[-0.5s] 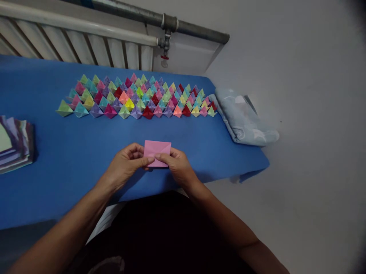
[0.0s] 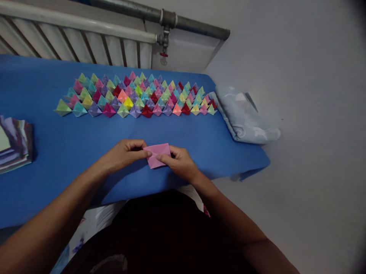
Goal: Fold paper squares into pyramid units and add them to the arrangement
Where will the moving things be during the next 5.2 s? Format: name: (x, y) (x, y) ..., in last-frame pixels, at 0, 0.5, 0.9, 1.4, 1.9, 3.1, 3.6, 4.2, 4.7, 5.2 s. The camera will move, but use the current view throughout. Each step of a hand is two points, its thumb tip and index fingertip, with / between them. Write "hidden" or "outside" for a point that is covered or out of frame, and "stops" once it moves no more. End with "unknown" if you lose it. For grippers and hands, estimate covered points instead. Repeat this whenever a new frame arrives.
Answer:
pink folded paper: (158, 155) (155, 161) (156, 163) (157, 159) (156, 159) (156, 157) (156, 157) (154, 159) (154, 160) (157, 158)
left hand: (153, 154)/(149, 158) (149, 162)/(151, 166) (149, 168)/(152, 167) (150, 160)/(147, 165) (150, 160)/(144, 165) (152, 164)/(157, 163) (147, 169)/(156, 165) (142, 173)/(153, 166) (138, 176)/(146, 164) (150, 170)/(158, 167)
right hand: (158, 155)/(156, 157) (160, 159)/(157, 164) (164, 169)/(160, 165) (163, 160)/(165, 164) (163, 159)/(167, 165) (161, 169)/(154, 164) (159, 171)/(154, 162) (153, 170)/(154, 154) (152, 170)/(154, 155) (159, 176)/(157, 163)

